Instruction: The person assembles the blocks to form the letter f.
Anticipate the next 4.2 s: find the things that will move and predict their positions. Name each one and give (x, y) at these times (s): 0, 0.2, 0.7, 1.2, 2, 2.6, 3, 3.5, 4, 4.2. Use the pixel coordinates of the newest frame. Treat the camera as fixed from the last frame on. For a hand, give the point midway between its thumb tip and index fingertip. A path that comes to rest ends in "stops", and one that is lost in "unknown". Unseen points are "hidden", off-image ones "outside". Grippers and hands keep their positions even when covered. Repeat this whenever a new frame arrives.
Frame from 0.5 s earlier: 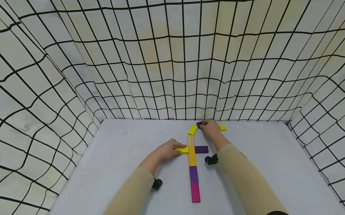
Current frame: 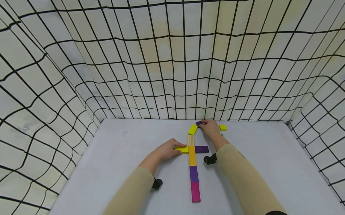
small yellow square block: (223, 128) (223, 128) (223, 128) (223, 128) (223, 128) (223, 128) (222, 127) (222, 127) (217, 126) (215, 126)
right hand: (194, 123) (194, 123) (194, 123) (193, 122) (204, 120) (216, 122) (216, 126) (216, 126) (211, 125) (209, 125)

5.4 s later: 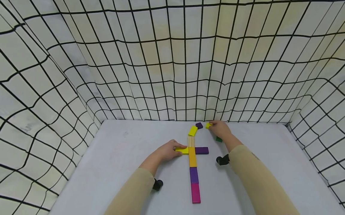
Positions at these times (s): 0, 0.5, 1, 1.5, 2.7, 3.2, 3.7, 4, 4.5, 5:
right hand: (203, 124) (202, 125) (201, 124) (201, 125) (209, 126) (212, 133) (212, 136) (212, 137) (212, 135) (211, 133)

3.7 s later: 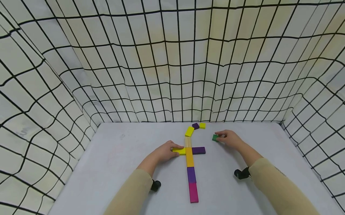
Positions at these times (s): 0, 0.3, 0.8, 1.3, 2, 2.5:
small green square block: (215, 137) (215, 138) (214, 136) (213, 134) (210, 130) (209, 128)
right hand: (208, 136) (209, 137) (208, 135) (207, 133) (204, 129) (203, 128)

